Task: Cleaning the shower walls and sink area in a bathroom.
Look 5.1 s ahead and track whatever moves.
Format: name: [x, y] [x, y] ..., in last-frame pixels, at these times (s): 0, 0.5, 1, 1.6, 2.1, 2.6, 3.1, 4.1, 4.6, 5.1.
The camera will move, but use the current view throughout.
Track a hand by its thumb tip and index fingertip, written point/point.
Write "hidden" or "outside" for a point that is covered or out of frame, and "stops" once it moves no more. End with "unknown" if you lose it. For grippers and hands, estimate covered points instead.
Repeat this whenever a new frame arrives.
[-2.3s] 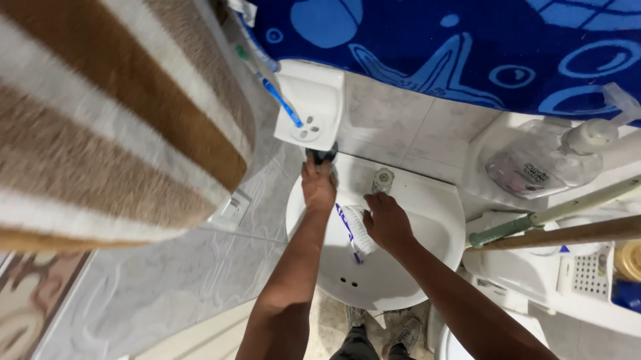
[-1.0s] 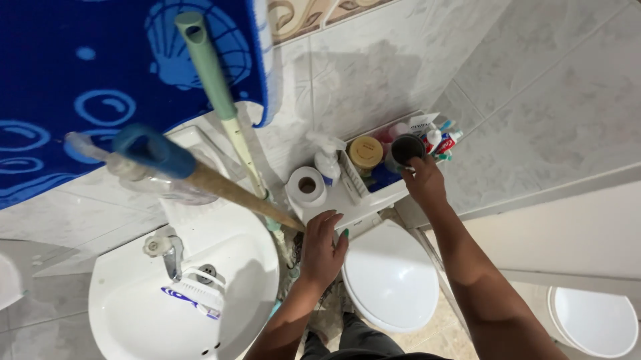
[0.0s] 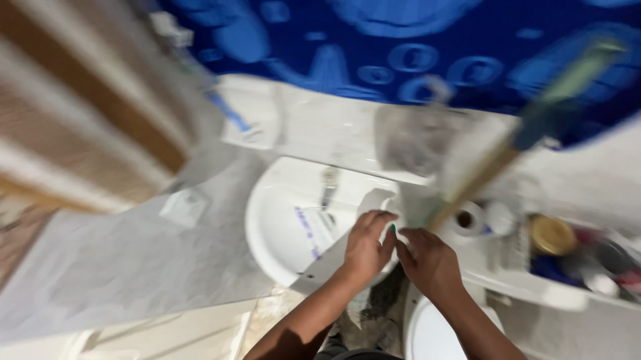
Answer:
blue toothbrush: [222, 105] [209, 70] [190, 61] [262, 131] [309, 193] [436, 206] [463, 200] [479, 208] [501, 225] [526, 244]
clear soap pump bottle: [416, 138] [416, 138] [416, 138] [328, 83] [347, 202] [506, 208] [494, 183] [470, 188] [513, 197] [513, 197]
white spray bottle: [498, 218] [498, 218] [498, 218] [498, 218] [498, 218] [498, 218] [498, 218] [498, 218] [498, 218] [513, 213]
left hand: [391, 231]/[395, 217] [260, 109]/[246, 94] [236, 102]/[233, 98] [292, 171]/[295, 167] [312, 222]/[315, 216] [409, 229]/[412, 213] [425, 217]/[432, 203] [448, 220]/[444, 199] [453, 239]/[454, 226] [420, 274]/[424, 268]
right hand: [399, 245]/[403, 231] [277, 121]/[277, 102] [282, 108]/[280, 92] [318, 88]/[352, 58] [332, 213]/[367, 189] [497, 222]/[529, 197] [495, 197]/[501, 169] [482, 198]/[485, 179] [484, 209]/[491, 199] [475, 209]/[483, 209]

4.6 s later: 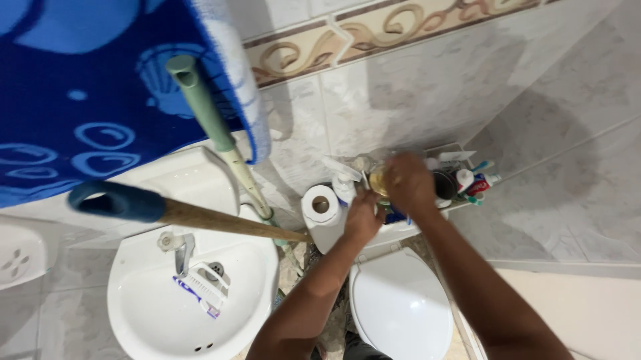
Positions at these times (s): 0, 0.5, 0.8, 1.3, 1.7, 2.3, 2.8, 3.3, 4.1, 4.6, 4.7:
blue toothbrush: [398, 192] [426, 205] stops
white spray bottle: [345, 184] [378, 184] [379, 191] [366, 212] [332, 260] [299, 264] [259, 276] [243, 285] [215, 277] [294, 283] [295, 279]
left hand: [380, 210]/[377, 195] [360, 261]/[363, 252] [356, 244]/[341, 217] [361, 247]/[342, 204] [363, 276]/[332, 235] [320, 311]/[302, 258] [227, 278]/[223, 262] [214, 281]/[209, 264] [224, 286]/[217, 267] [256, 293]/[238, 262] [258, 300]/[239, 263]
right hand: [386, 174]/[388, 161] [377, 178]/[386, 173] [384, 183]/[395, 182] [369, 203]/[380, 200] [332, 275]/[347, 270] [281, 264]/[289, 232] [261, 248]/[264, 229] [240, 265]/[234, 244] [203, 257]/[194, 227] [288, 239]/[284, 220] [288, 238]/[286, 220]

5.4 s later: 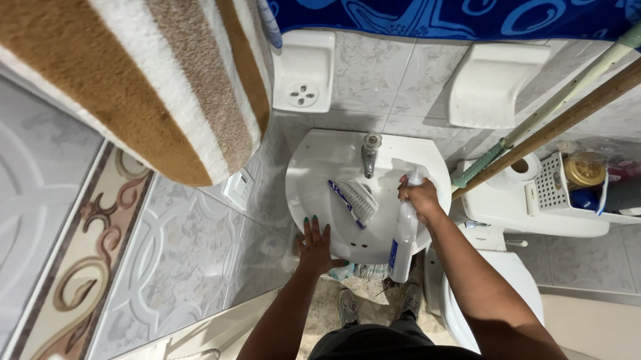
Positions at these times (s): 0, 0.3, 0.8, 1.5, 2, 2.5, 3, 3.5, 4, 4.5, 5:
white spray bottle: [405, 233] [401, 235] [397, 231] [386, 240] [389, 246] [388, 248] [399, 254] [423, 256] [422, 271] [428, 267] [439, 278]
white scrub brush with purple toothbrush: [354, 201] [354, 201] [354, 201] [354, 201] [354, 201] [354, 201] [354, 201] [354, 201] [337, 218] [343, 190] [326, 174]
left hand: [346, 267]/[325, 225] [351, 265]/[329, 224] [349, 263]/[328, 222] [347, 263]/[325, 223] [346, 258]/[325, 219] [344, 250]/[327, 220] [315, 225]/[303, 210] [333, 222]/[328, 205] [340, 229]/[346, 208] [344, 210]/[323, 189] [331, 185]/[308, 176]
right hand: [399, 195]/[401, 183] [385, 200]/[386, 181] [380, 196]/[386, 182] [364, 207]/[370, 188] [363, 211]/[370, 193] [361, 210]/[369, 190] [370, 228]/[369, 204] [402, 226]/[403, 209] [397, 243]/[397, 219] [405, 235]/[406, 216] [408, 252]/[402, 230]

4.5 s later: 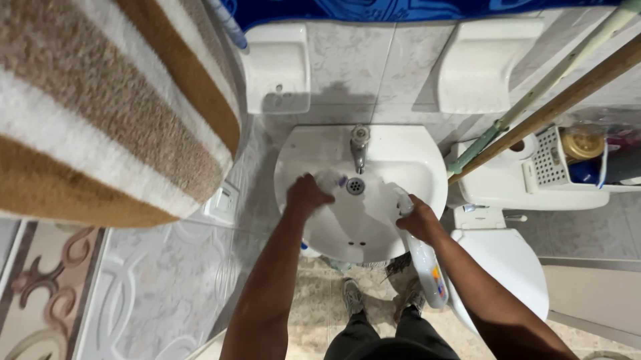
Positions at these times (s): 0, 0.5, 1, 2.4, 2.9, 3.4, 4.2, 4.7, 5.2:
white spray bottle: [424, 255] [434, 268] [432, 268] [412, 263] [362, 263] [333, 256] [328, 263] [409, 268] [405, 247]
white scrub brush with purple toothbrush: [324, 184] [303, 169] [292, 180] [333, 197] stops
left hand: [332, 203]/[310, 183] [315, 178]/[292, 171] [305, 187]/[285, 188] [322, 228]/[308, 216] [310, 233]/[303, 224] [311, 227]/[289, 216] [258, 225]/[246, 214] [257, 221]/[248, 214] [285, 217]/[277, 205]
right hand: [398, 224]/[399, 204] [402, 242]/[395, 219] [405, 235]/[407, 211] [395, 219]/[404, 198] [357, 226]/[354, 204] [337, 215]/[335, 193] [331, 238]/[320, 210] [407, 254]/[398, 232] [384, 201]/[394, 177]

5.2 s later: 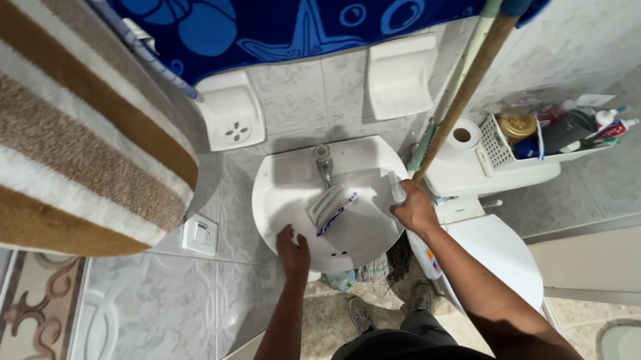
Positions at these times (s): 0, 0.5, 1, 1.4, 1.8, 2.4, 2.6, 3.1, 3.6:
white spray bottle: [418, 238] [417, 222] [403, 212] [485, 206] [583, 208] [573, 166] [564, 157] [544, 146] [544, 146]
left hand: [300, 236]/[291, 225] [396, 253]/[378, 208] [390, 241]/[383, 210] [436, 233]/[420, 200] [453, 230]/[466, 197] [452, 198]/[454, 186] [462, 205]/[462, 183] [465, 203]/[460, 180] [480, 208]/[472, 196]
right hand: [393, 209]/[400, 186] [393, 211]/[404, 180] [377, 221]/[387, 193] [425, 217]/[440, 204] [497, 226]/[513, 209] [498, 198]/[513, 180] [495, 188]/[509, 173] [500, 191]/[514, 172] [508, 187]/[515, 177]

